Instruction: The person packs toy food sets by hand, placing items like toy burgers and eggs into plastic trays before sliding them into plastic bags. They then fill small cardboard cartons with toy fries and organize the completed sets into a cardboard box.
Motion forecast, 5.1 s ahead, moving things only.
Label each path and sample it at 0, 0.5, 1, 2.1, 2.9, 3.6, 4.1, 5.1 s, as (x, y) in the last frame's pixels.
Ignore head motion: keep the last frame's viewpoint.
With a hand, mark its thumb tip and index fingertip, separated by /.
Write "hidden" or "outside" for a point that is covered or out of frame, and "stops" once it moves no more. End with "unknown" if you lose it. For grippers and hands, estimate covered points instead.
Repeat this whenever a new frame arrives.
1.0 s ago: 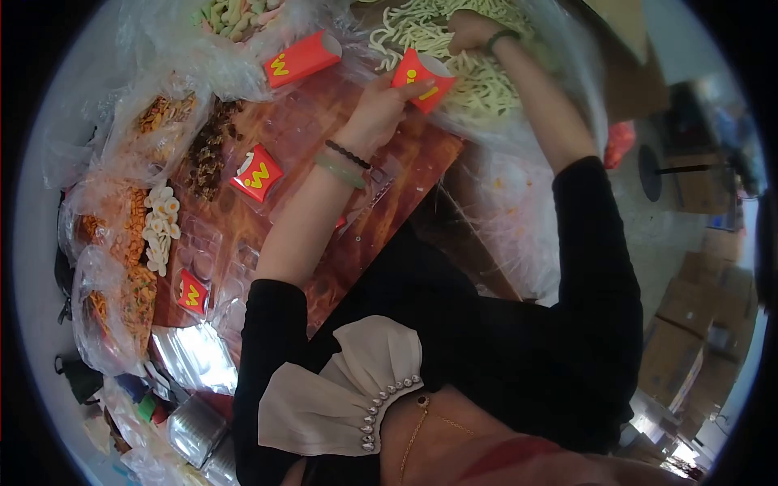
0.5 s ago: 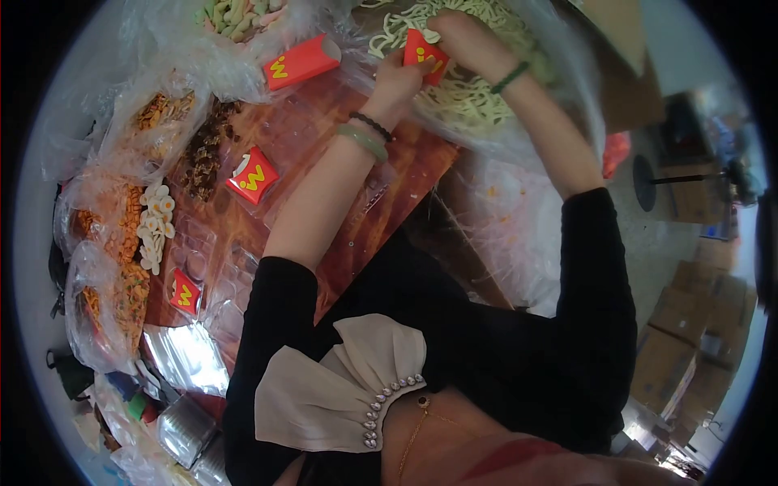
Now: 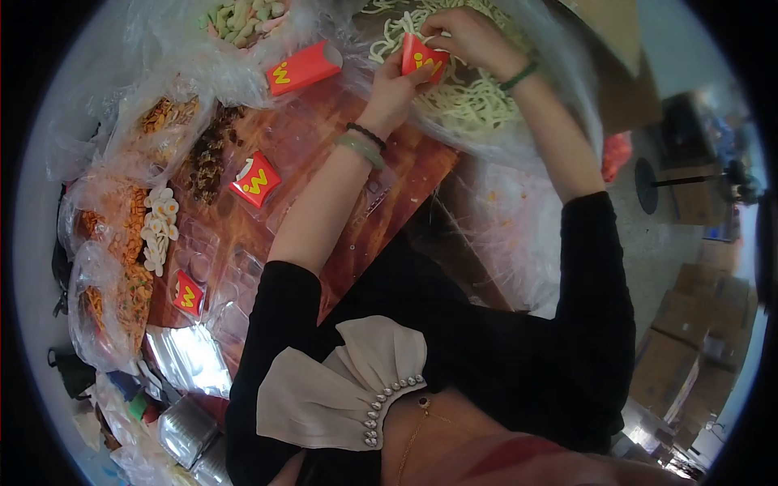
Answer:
red cardboard fry carton: (423, 60) (417, 61) (418, 57) (402, 71) (377, 115) (296, 188) (229, 249) (222, 303)
bunch of pale yellow toy fries: (421, 33) (422, 35) (416, 30) (396, 42) (374, 89) (273, 169) (210, 229) (199, 299)
left hand: (430, 63)/(425, 48) (423, 66)/(416, 47) (424, 63)/(417, 44) (413, 77)/(406, 58) (384, 121)/(379, 96) (305, 195)/(289, 163) (235, 256)/(215, 231) (228, 309)/(210, 287)
right hand: (432, 47)/(423, 41) (435, 34)/(419, 18) (432, 40)/(429, 24) (423, 65)/(415, 55) (399, 90)/(395, 78) (259, 178)/(261, 155) (212, 208)/(208, 187) (211, 306)/(200, 305)

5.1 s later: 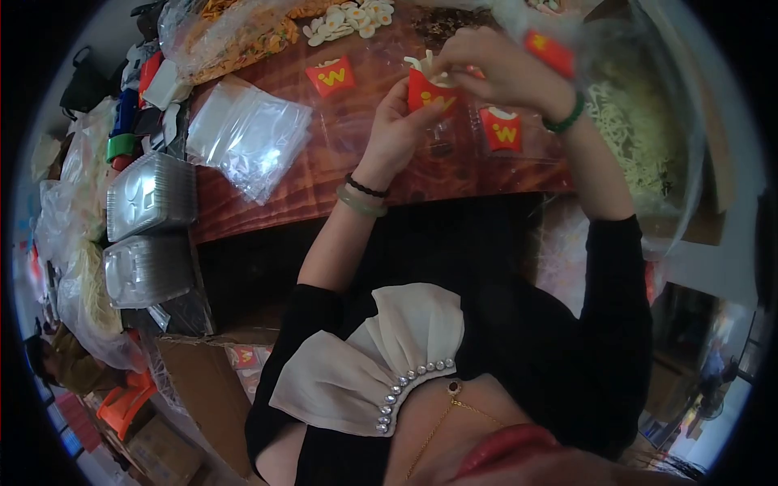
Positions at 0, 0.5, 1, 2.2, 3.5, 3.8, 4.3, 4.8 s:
red cardboard fry carton: (432, 94) (399, 94) (370, 109) (363, 119) (357, 141) stops
bunch of pale yellow toy fries: (430, 68) (393, 68) (364, 84) (362, 92) (348, 119) stops
left hand: (437, 101)/(433, 75) (410, 103)/(402, 79) (372, 116)/(364, 90) (375, 124)/(365, 102) (384, 160)/(324, 118) (385, 158)/(333, 120) (340, 34)/(327, 16) (358, 17)/(355, 10)
right hand: (448, 81)/(440, 69) (406, 87)/(398, 79) (389, 97)/(378, 86) (375, 109)/(371, 97) (346, 130)/(347, 123) (363, 122)/(358, 113) (382, 13)/(384, 6) (371, 11)/(378, 7)

